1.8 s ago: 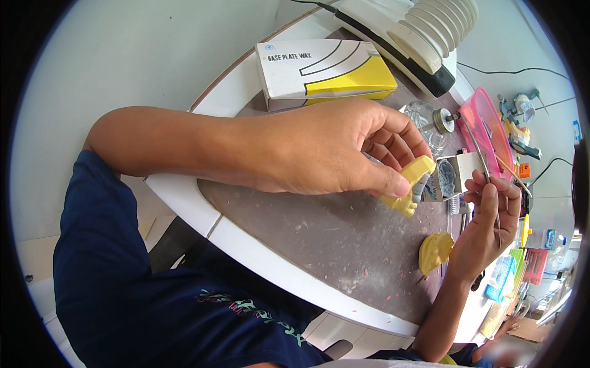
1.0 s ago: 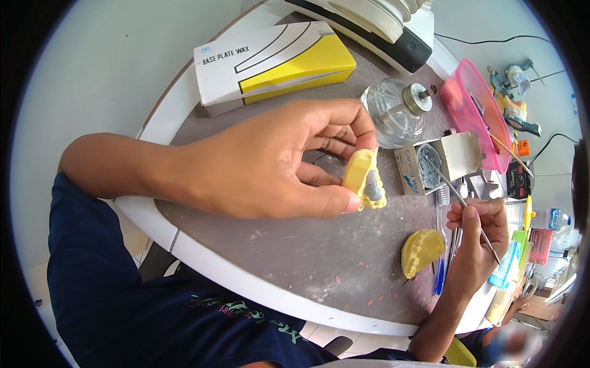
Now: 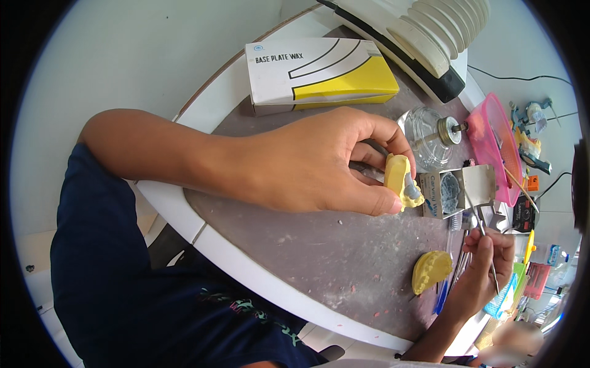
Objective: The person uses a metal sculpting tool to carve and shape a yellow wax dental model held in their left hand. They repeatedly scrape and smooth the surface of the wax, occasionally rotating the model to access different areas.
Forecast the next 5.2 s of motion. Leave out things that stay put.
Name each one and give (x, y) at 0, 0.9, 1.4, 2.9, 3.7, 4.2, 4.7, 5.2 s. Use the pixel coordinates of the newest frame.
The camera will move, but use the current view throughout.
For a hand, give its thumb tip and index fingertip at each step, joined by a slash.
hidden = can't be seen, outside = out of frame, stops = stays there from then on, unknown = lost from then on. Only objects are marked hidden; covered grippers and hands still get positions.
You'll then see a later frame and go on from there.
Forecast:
yellow dental model with gray wax: (403, 182) (407, 190) (407, 200) (405, 203) (402, 195) (403, 193) (403, 188) (410, 189)
metal sculpting tool: (482, 231) (457, 252) (446, 257) (499, 196) (470, 230) (469, 224) (504, 190) (454, 243)
left hand: (392, 213)/(406, 179) (405, 221)/(402, 193) (405, 227)/(394, 209) (404, 229)/(395, 205) (388, 220)/(406, 187) (388, 217)/(406, 188) (395, 215)/(397, 186) (404, 219)/(399, 192)
right hand: (489, 234)/(486, 236) (447, 277)/(468, 259) (447, 280)/(455, 263) (500, 185)/(499, 190) (471, 221)/(473, 227) (471, 217)/(472, 222) (513, 193)/(509, 192) (456, 254)/(461, 240)

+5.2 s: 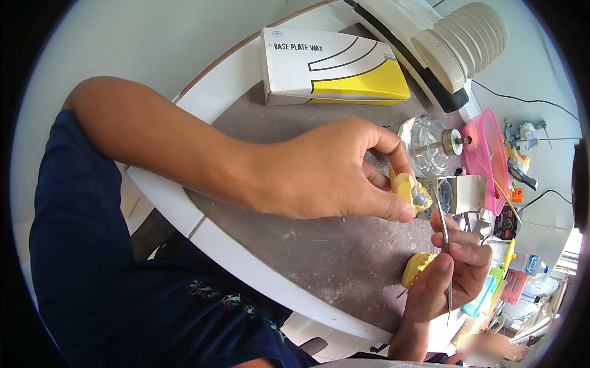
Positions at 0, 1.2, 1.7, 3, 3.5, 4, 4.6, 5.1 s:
yellow dental model with gray wax: (410, 193) (413, 190) (411, 195) (417, 166) (411, 193) (408, 195) (409, 186) (413, 191)
metal sculpting tool: (446, 247) (441, 244) (487, 254) (491, 198) (464, 237) (457, 229) (484, 225) (439, 251)
left hand: (402, 222)/(398, 195) (413, 216)/(402, 193) (400, 221)/(419, 171) (396, 193)/(433, 133) (404, 206)/(410, 176) (408, 202)/(412, 179) (404, 198)/(405, 176) (408, 201)/(411, 181)
right hand: (449, 258)/(452, 245) (444, 251)/(447, 245) (485, 263)/(489, 257) (494, 205)/(493, 192) (465, 229)/(466, 232) (456, 221)/(457, 226) (486, 228)/(489, 214) (435, 255)/(444, 252)

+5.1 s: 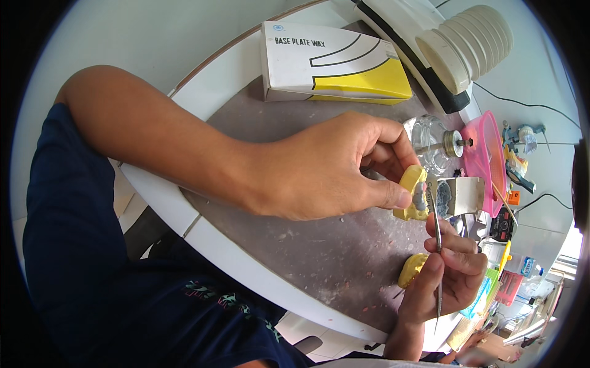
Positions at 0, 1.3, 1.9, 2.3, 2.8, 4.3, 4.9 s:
left hand: (409, 203)/(412, 183) (406, 199)/(417, 182) (408, 199)/(417, 184) (409, 199)/(418, 184) (413, 212)/(416, 188) (416, 214)/(413, 186) (418, 218)/(413, 187)
right hand: (434, 257)/(443, 254) (429, 263)/(443, 257) (423, 262)/(435, 257) (427, 263)/(438, 257) (429, 267)/(443, 261) (417, 264)/(433, 260) (417, 267)/(434, 264)

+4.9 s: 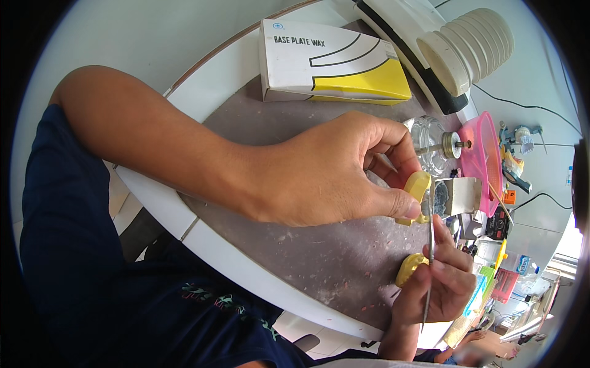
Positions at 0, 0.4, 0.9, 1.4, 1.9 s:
metal sculpting tool: (431, 250) (488, 207) (484, 198) (485, 196) (485, 208)
left hand: (419, 220)/(413, 189) (410, 210)/(409, 182) stops
right hand: (417, 268)/(434, 264) (492, 209)/(489, 210) (488, 199)/(485, 197) (486, 197)/(488, 197) (485, 212)/(485, 206)

